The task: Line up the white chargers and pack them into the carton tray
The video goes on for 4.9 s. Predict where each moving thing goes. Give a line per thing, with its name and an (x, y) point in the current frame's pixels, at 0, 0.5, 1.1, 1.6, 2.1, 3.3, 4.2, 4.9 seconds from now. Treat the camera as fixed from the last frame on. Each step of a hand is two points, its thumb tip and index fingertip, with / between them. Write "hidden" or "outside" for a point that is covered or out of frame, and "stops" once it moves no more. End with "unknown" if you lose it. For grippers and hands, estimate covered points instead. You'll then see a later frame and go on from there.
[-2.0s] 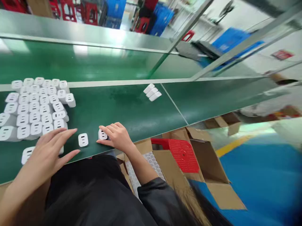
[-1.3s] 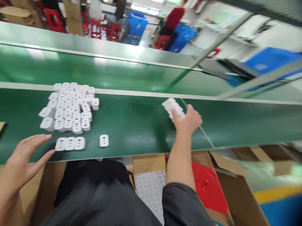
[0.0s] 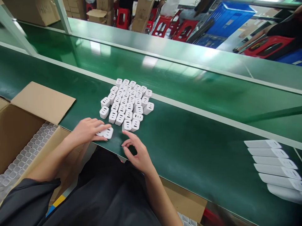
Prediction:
white charger: (109, 132) (78, 107) stops
row of three white chargers: (98, 132) (67, 107) (65, 104) stops
white charger: hidden (104, 112) (112, 124) (117, 136) (123, 142) (123, 142) (123, 143) (118, 136)
row of three white chargers: hidden (120, 120) (127, 129) (133, 142) (138, 144) (138, 146) (139, 146) (135, 143)
white charger: hidden hidden (142, 136) (149, 150) (150, 149) (149, 153) stops
left hand: (105, 136)/(107, 124) (82, 112)/(81, 98) (120, 142)/(128, 128) (123, 154)/(127, 124) (134, 152)/(139, 135) (134, 152)/(138, 139) (135, 154)/(140, 138) (118, 150)/(123, 123)
right hand: (128, 146)/(125, 131) (130, 134)/(129, 120) (127, 145)/(126, 130) (139, 159)/(153, 139) (141, 157)/(156, 136) (141, 157)/(145, 143) (142, 158)/(148, 141) (141, 157)/(147, 141)

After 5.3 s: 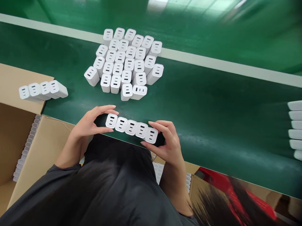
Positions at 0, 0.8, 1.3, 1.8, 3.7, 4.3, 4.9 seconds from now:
white charger: (111, 121) (109, 119) (109, 120) (95, 114) hidden hidden outside
row of three white chargers: (132, 127) (133, 127) (132, 127) (135, 130) (82, 112) (77, 97) (67, 91)
white charger: (151, 135) (153, 135) (152, 135) (183, 144) hidden hidden outside
left hand: (113, 130)/(115, 106) (112, 131)/(115, 106) (112, 131)/(116, 106) (104, 135)/(93, 106) (94, 116)/(89, 103) (86, 103)/(84, 89) (103, 89)/(105, 77)
right hand: (142, 140)/(148, 122) (141, 140)/(148, 123) (142, 139)/(149, 124) (175, 147)/(188, 135) unknown

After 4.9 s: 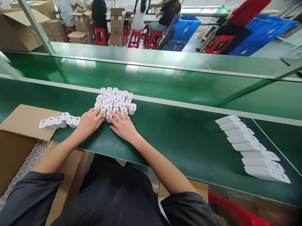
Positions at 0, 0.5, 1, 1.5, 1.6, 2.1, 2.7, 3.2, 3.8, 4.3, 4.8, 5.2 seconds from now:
white charger: hidden (118, 134) (117, 134) (113, 134) (113, 135) (116, 137) (120, 139) (117, 141) hidden hidden hidden hidden
white charger: hidden (125, 137) (127, 138) (127, 137) (126, 138) (125, 138) (128, 140) (125, 142) (125, 141) (126, 143) stops
white charger: hidden (133, 137) (136, 136) (136, 136) (136, 136) (134, 137) (144, 143) (139, 146) (133, 145) (131, 145) stops
white charger: hidden hidden (145, 142) (156, 141) (156, 141) (145, 140) (155, 141) (156, 141) (158, 141) (141, 145) stops
white charger: hidden (139, 132) (143, 132) (143, 132) (143, 132) (143, 132) (143, 132) (143, 132) (143, 132) (144, 132) (145, 145) (147, 148)
left hand: (103, 118)/(105, 111) (124, 141)/(126, 132) (121, 142)/(120, 126) (109, 136)/(118, 128) (110, 136)/(119, 128) (128, 145)/(132, 135) (127, 147)/(134, 137) (126, 147)/(129, 139) (131, 151)/(133, 137) (134, 152)/(136, 137) (131, 152)/(133, 137) (131, 152)/(133, 139)
right hand: (112, 125)/(107, 115) (136, 148)/(130, 137) (131, 143)/(135, 135) (131, 143)/(122, 140) (134, 143)/(124, 138) (135, 141)/(136, 134) (144, 142)/(148, 135) (137, 150)/(141, 140) (159, 148)/(159, 136) (154, 142)/(147, 133) (148, 151)/(151, 144) (141, 153)/(143, 136)

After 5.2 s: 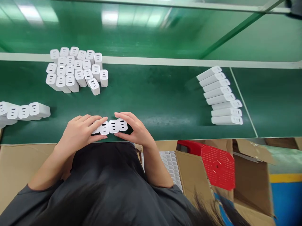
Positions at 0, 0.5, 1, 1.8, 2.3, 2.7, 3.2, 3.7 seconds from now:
white charger: (96, 129) (96, 129) (86, 128) (87, 129) (88, 129) (87, 128) stops
white charger: (105, 128) (105, 128) (96, 129) (99, 129) (99, 129) (97, 128) stops
white charger: (114, 126) (114, 126) (105, 127) (105, 129) (106, 129) (104, 128) (104, 128) (147, 97)
white charger: (123, 125) (124, 127) (115, 127) (117, 127) (118, 127) (116, 127) (115, 127) (153, 105)
left hand: (105, 134)/(105, 119) (105, 134)/(107, 119) (99, 141)/(98, 117) (84, 136)/(84, 118) (84, 136)/(86, 120) (85, 136)/(87, 119) (84, 136)/(84, 117) (84, 135)/(84, 117)
right hand: (116, 133)/(115, 114) (115, 132)/(113, 119) (116, 134)/(113, 116) (114, 133)/(111, 118) (115, 133)/(113, 120) (112, 135)/(111, 117) (104, 134)/(101, 118) (144, 106)/(161, 85)

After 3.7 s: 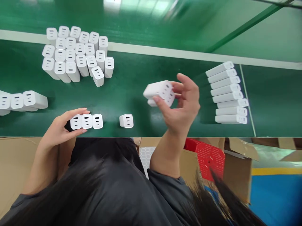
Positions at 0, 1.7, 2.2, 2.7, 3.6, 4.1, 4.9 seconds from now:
white charger: (158, 90) (186, 98) (187, 99) (164, 115) (164, 126) (144, 124) (147, 124)
white charger: (161, 99) (194, 105) (192, 107) (174, 122) (176, 133) (154, 127) (158, 126)
white charger: (126, 121) hidden hidden hidden (107, 120) (106, 120) (109, 121)
right hand: (153, 100)/(176, 77) (181, 103)/(196, 90) (181, 102)/(193, 91) (161, 120)/(169, 106) (158, 134)/(167, 117) (142, 131)/(143, 117) (148, 138)/(152, 116)

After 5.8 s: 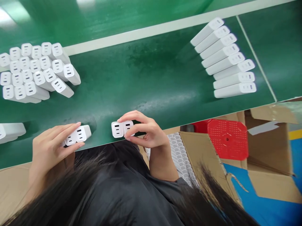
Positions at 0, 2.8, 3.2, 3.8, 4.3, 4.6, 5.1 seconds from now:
white charger: hidden hidden hidden hidden hidden (7, 151) (24, 139)
white charger: (71, 137) (70, 139) (71, 138) (33, 134) (31, 137) (31, 137) hidden
white charger: (118, 129) (186, 45) (170, 50) stops
white charger: (128, 129) (195, 50) (189, 55) (182, 63) stops
white charger: (83, 133) (79, 134) (79, 135) (41, 130) (38, 133) (38, 133) hidden
left hand: (79, 138)/(79, 124) (78, 137)/(79, 123) (84, 139)/(79, 126) (48, 135)/(44, 117) (26, 116)/(21, 101) outside outside
right hand: (127, 135)/(128, 139) (181, 48)/(194, 40) unknown

